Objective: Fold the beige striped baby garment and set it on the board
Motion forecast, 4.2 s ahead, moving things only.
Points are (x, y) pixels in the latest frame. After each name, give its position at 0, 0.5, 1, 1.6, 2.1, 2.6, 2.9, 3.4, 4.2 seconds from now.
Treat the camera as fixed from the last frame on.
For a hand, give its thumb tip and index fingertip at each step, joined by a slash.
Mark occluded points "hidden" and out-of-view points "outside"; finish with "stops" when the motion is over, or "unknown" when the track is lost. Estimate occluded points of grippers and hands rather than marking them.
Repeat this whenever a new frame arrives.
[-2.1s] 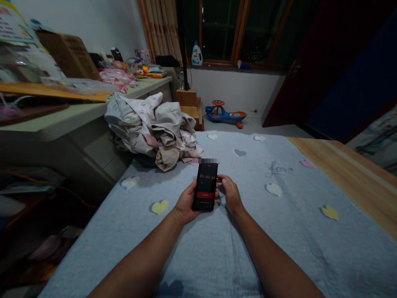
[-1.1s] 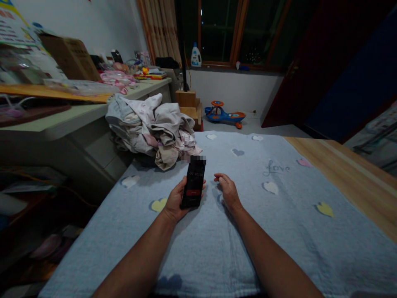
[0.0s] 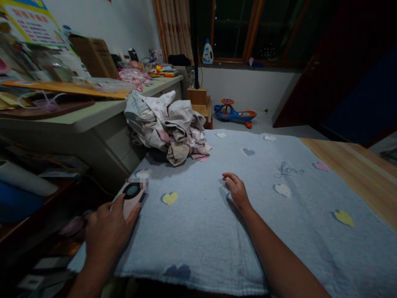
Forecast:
pink smartphone: (124, 207) (123, 208) (122, 209) (120, 210) (117, 213) (118, 213) (119, 212) (110, 220) (110, 220)

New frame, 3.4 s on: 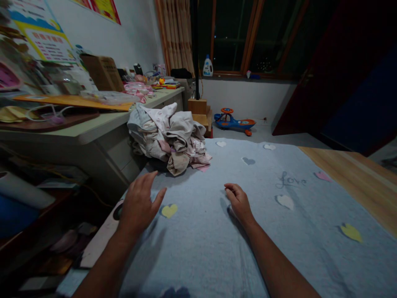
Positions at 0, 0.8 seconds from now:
left hand: (163, 188)/(157, 173) (183, 145)/(185, 141)

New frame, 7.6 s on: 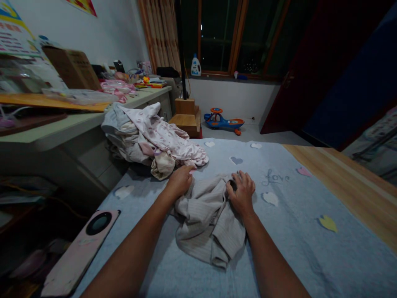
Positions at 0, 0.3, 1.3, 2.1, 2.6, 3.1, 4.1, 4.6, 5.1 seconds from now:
beige striped baby garment: (210, 219) (209, 219) (209, 219) (208, 220) (208, 218) (208, 218) (205, 205) (208, 209) (207, 210)
left hand: (191, 175)/(195, 169) (202, 169)/(202, 158) (198, 164)/(199, 158) (201, 158)/(194, 149) (203, 168)/(201, 168) (194, 198)/(193, 194) (194, 232)/(202, 216) (187, 207)/(191, 207) (183, 206)/(187, 203)
right hand: (229, 183)/(232, 175) (228, 185)/(230, 176) (229, 185)/(231, 177) (229, 185)/(231, 178) (231, 184)/(238, 176) (226, 188)/(229, 173) (236, 189)/(234, 178) (259, 176)/(259, 169) (229, 247)/(217, 244)

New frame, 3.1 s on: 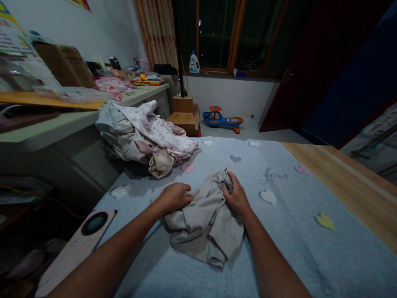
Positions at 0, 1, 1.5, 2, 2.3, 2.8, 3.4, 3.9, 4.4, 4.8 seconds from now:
beige striped baby garment: (206, 217) (202, 204) (204, 208) (204, 209) (207, 211) (211, 207) (211, 211) (209, 214) stops
left hand: (191, 197)/(190, 193) (190, 231)/(199, 215) (183, 207)/(188, 206) (179, 206)/(184, 202) (182, 232)/(189, 201) (179, 221)/(192, 198) (183, 214)/(181, 222) (177, 199)/(179, 197) (171, 171)/(171, 162) (173, 167)/(171, 160)
right hand: (224, 187)/(227, 172) (234, 188)/(232, 176) (257, 174)/(257, 168) (226, 246)/(214, 243) (234, 208)/(231, 208) (251, 207)/(247, 203) (239, 222)/(244, 231) (225, 177)/(224, 170) stops

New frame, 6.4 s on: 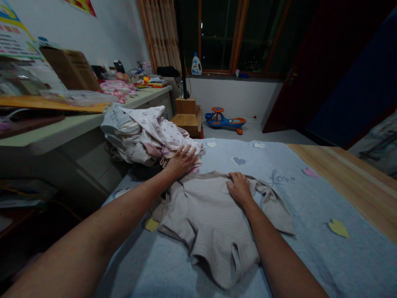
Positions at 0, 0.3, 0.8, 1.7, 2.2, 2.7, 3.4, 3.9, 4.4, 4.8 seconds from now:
beige striped baby garment: (214, 219) (214, 219) (214, 219) (215, 220) (215, 208) (218, 213) (216, 210) stops
left hand: (191, 164)/(198, 160) (194, 161)/(197, 162) (196, 153)/(199, 154) (182, 188)/(178, 176) (181, 175)/(186, 165) (194, 199)/(194, 185) (184, 170)/(185, 168) (197, 190)/(195, 174) (180, 186)/(177, 178) (173, 182)/(178, 179)
right hand: (228, 181)/(228, 175) (228, 181)/(229, 175) (228, 182)/(228, 175) (233, 178)/(231, 178) (244, 172)/(243, 170) (231, 181)/(230, 177) (235, 177)/(233, 167) (233, 178)/(232, 171) (230, 178)/(228, 173) (236, 169)/(232, 169)

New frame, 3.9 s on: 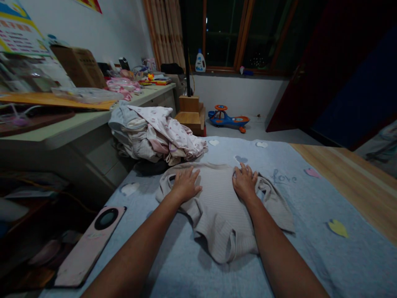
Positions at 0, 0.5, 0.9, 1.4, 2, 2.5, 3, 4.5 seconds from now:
beige striped baby garment: (218, 205) (216, 205) (215, 204) (216, 203) (216, 201) (216, 198) (210, 213) (211, 224)
left hand: (199, 187)/(197, 172) (182, 182)/(180, 174) (177, 179)/(181, 176) (194, 205)/(200, 192) (186, 220)/(198, 198) (183, 206)/(189, 202) (166, 234)/(168, 240) (182, 179)/(187, 177)
right hand: (234, 176)/(234, 169) (232, 176)/(230, 171) (238, 167)/(233, 167) (222, 178)/(221, 171) (229, 225)/(229, 219) (239, 222)/(236, 223) (256, 231)/(254, 233) (244, 177)/(240, 175)

